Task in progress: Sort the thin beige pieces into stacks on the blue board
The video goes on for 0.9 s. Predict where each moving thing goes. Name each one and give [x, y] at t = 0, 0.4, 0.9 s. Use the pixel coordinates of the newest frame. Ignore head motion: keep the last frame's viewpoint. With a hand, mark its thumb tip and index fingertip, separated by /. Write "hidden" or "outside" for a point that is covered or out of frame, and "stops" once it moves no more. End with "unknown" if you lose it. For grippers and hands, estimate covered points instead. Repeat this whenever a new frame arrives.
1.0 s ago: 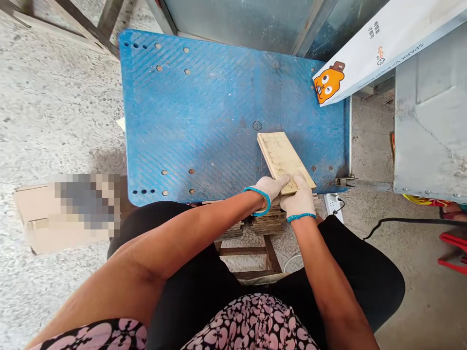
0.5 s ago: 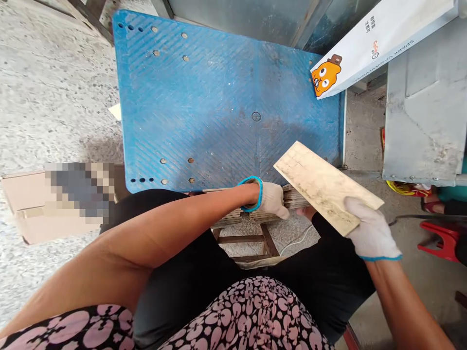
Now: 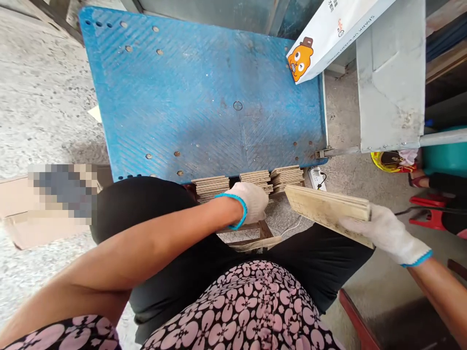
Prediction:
bundle of thin beige wooden pieces: [328, 212] [308, 213] [284, 205]
left hand: [261, 215]/[256, 208] [249, 215]/[241, 210] [250, 214]/[248, 216]
right hand: [338, 220]/[339, 208] [324, 226]/[315, 208] [296, 209]/[289, 205]

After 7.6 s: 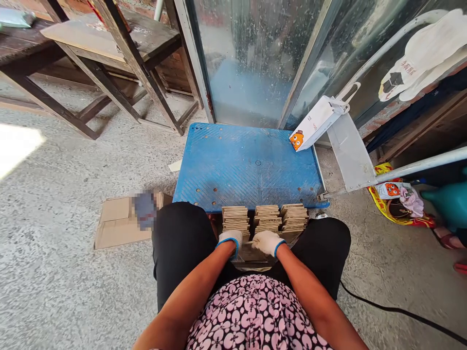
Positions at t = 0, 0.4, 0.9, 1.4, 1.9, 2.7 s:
thin beige wooden piece: [250, 248] [256, 236] [272, 199] [267, 185] [226, 179] [228, 179]
left hand: [240, 248]/[241, 243] [249, 228]/[251, 218] [274, 234]/[254, 201] [273, 204]/[252, 178] [239, 185]/[216, 179] [240, 187]/[218, 179]
right hand: [252, 248]/[254, 248] [266, 221]/[267, 226] [287, 189]/[286, 193] [291, 172]/[288, 179] [277, 180]/[277, 187] [276, 188]/[275, 193]

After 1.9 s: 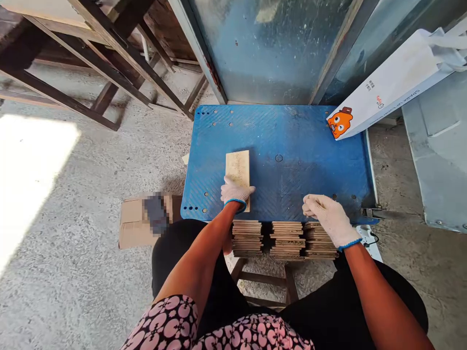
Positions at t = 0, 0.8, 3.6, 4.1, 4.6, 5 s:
thin beige wooden piece: [238, 179] [242, 179] [247, 176] stops
thin beige wooden piece: hidden hidden hidden [256, 274] [262, 282] [268, 255]
right hand: [304, 199]/[303, 204] [302, 205]/[300, 209] [264, 259]/[265, 246] [263, 269]/[260, 262] [274, 260]/[274, 257] [290, 248]/[298, 241]

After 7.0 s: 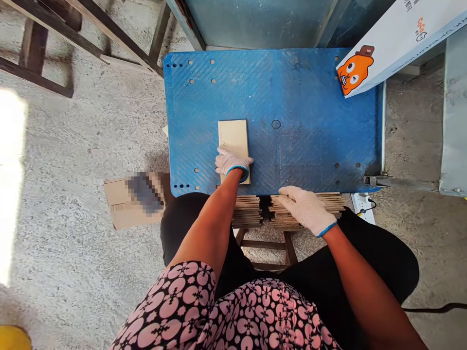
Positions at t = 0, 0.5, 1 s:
left hand: [252, 161]/[219, 149] [251, 160]/[221, 145] [243, 255]/[247, 239]

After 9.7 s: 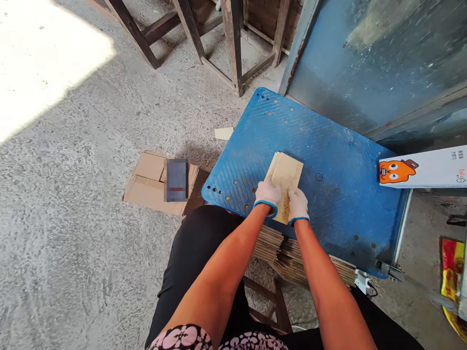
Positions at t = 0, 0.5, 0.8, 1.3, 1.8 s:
left hand: [278, 185]/[272, 184] [274, 188]/[264, 181] [273, 188]/[262, 177] [274, 187]/[263, 178] [277, 189]/[267, 180]
right hand: [289, 188]/[287, 187] [286, 188]/[286, 185] [284, 188]/[286, 184] [300, 182]/[301, 176] [287, 181]/[288, 180]

